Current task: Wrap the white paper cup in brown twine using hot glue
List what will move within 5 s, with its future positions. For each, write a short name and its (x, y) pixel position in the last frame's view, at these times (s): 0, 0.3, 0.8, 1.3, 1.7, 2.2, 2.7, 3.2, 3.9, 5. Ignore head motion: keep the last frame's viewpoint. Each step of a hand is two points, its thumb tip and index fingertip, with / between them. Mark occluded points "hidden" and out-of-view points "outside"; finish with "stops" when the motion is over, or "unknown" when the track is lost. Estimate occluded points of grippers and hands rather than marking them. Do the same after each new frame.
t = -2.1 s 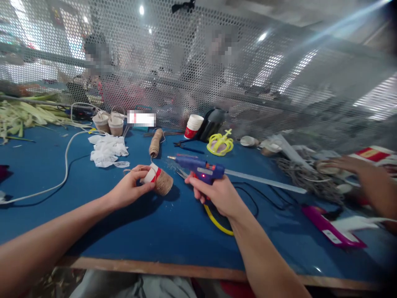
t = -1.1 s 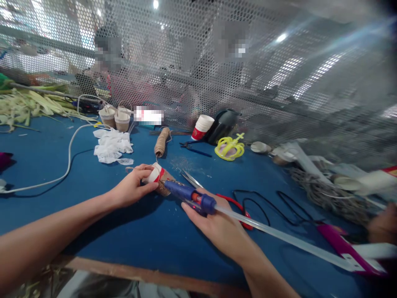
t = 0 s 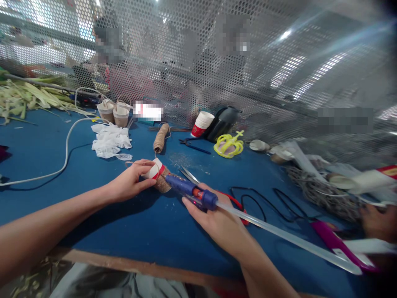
blue hot glue gun: (194, 194) (196, 192) (199, 190) (201, 185) (197, 190) (193, 193) (198, 181) (198, 187) (197, 188) (203, 170)
right hand: (185, 198)/(189, 202) (187, 197)/(190, 200) (188, 197)/(192, 211) (189, 192)/(200, 208) (186, 198)/(190, 210) (184, 201)/(183, 200) (187, 189)/(199, 208) (187, 194)/(199, 214) (186, 198)/(197, 217) (190, 179)/(195, 186)

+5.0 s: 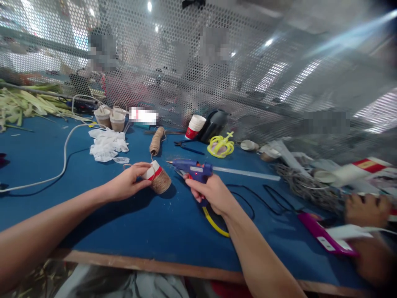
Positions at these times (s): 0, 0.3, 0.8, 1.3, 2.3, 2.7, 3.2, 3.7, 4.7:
twine-wrapped paper cup: (159, 178) (158, 176) (160, 177) (163, 186) (165, 193) (165, 195) (165, 193) (166, 192) (158, 187)
blue hot glue gun: (196, 170) (202, 157) (189, 161) (200, 165) stops
brown twine strand: (152, 159) (152, 159) (152, 159) (156, 158) (172, 160) (173, 159) (170, 161) (180, 171) (170, 166)
left hand: (153, 181)/(154, 182) (153, 179)/(153, 180) (154, 182)/(155, 183) (157, 187)/(160, 185) (159, 193)/(163, 192) (160, 194)/(163, 195) (158, 193)/(162, 194) (157, 193)/(160, 195) (161, 193)/(160, 188)
right hand: (185, 179)/(190, 184) (198, 160)/(198, 167) (185, 159)/(187, 164) (162, 164)/(163, 168) (175, 172)/(176, 178) (176, 172)/(177, 177) (173, 173)/(174, 180) (174, 173)/(176, 181) (167, 180)/(170, 187)

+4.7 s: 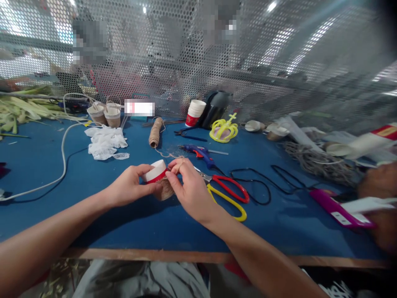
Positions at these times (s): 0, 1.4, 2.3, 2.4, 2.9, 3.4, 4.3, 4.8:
twine-wrapped paper cup: (160, 180) (162, 186) (178, 209) (176, 202) (164, 179) (164, 179) (163, 176) (162, 175)
blue hot glue gun: (200, 152) (200, 152) (200, 152) (200, 152) (199, 151) (204, 136) (201, 170) (199, 174)
brown twine strand: (170, 156) (165, 162) (153, 179) (157, 175) (151, 163) (151, 162) (149, 163) (148, 164)
left hand: (163, 186)/(162, 181) (162, 189)/(160, 191) (169, 211)/(172, 212) (168, 203)/(170, 205) (162, 182)/(161, 183) (162, 182)/(161, 183) (161, 178)/(161, 181) (161, 178)/(161, 179)
right hand: (168, 171)/(172, 178) (166, 173)/(170, 180) (143, 171)/(148, 176) (152, 160)/(157, 166) (197, 154)/(200, 151) (200, 152)/(201, 152) (194, 182)/(191, 185) (194, 182)/(191, 184)

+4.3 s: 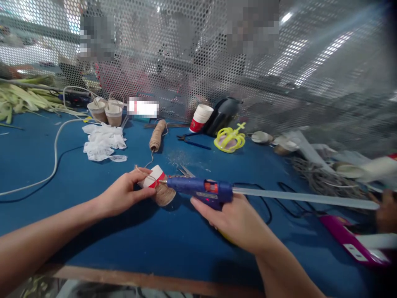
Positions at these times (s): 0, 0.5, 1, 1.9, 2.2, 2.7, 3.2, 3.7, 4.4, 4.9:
left hand: (157, 189)/(158, 192) (157, 188)/(158, 188) (157, 189)/(157, 190) (156, 190)/(161, 182) (156, 192)/(162, 183) (155, 193)/(162, 184) (155, 194)/(162, 185) (155, 193)/(161, 185) (155, 193)/(158, 190) (155, 194)/(161, 183)
right hand: (195, 198)/(190, 200) (194, 198)/(190, 199) (193, 198)/(190, 202) (197, 194)/(190, 195) (196, 196)/(191, 199) (196, 196)/(201, 211) unknown

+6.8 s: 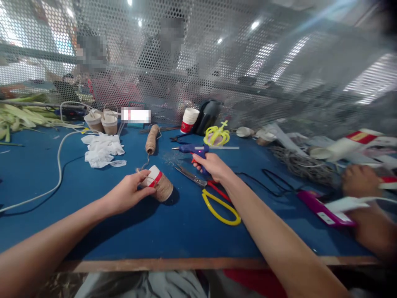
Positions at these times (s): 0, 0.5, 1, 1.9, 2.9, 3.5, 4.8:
blue hot glue gun: (197, 152) (191, 159) stops
brown twine strand: (143, 167) (145, 167) (168, 161) (169, 162) (167, 163) (163, 164) (162, 167)
left hand: (157, 187)/(157, 182) (155, 186)/(155, 176) (159, 188)/(158, 182) (159, 191)/(160, 182) (161, 199)/(161, 187) (162, 197)/(160, 195) (162, 194)/(163, 193)
right hand: (191, 156)/(194, 163) (168, 159)/(170, 158) (168, 166)/(169, 167) (170, 171)/(171, 175) (170, 172)/(171, 177) (168, 176)/(169, 182) (166, 177)/(166, 180)

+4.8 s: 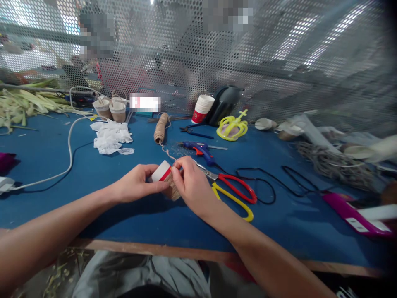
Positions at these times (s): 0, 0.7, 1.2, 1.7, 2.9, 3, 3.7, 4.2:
blue hot glue gun: (202, 150) (202, 150) (202, 150) (199, 147) (207, 171) (207, 173) (204, 177) (206, 176)
brown twine strand: (171, 156) (167, 159) (156, 158) (158, 158) (157, 157) stops
left hand: (170, 184)/(170, 183) (166, 185)/(169, 186) (167, 185)/(169, 186) (169, 185)/(171, 184) (165, 178)/(168, 178) stops
right hand: (174, 168)/(174, 170) (172, 171)/(171, 175) (161, 170)/(159, 171) (197, 149)/(202, 151) (196, 182)/(204, 191) (197, 183)/(203, 194) (199, 187)/(192, 187) (200, 182)/(195, 186)

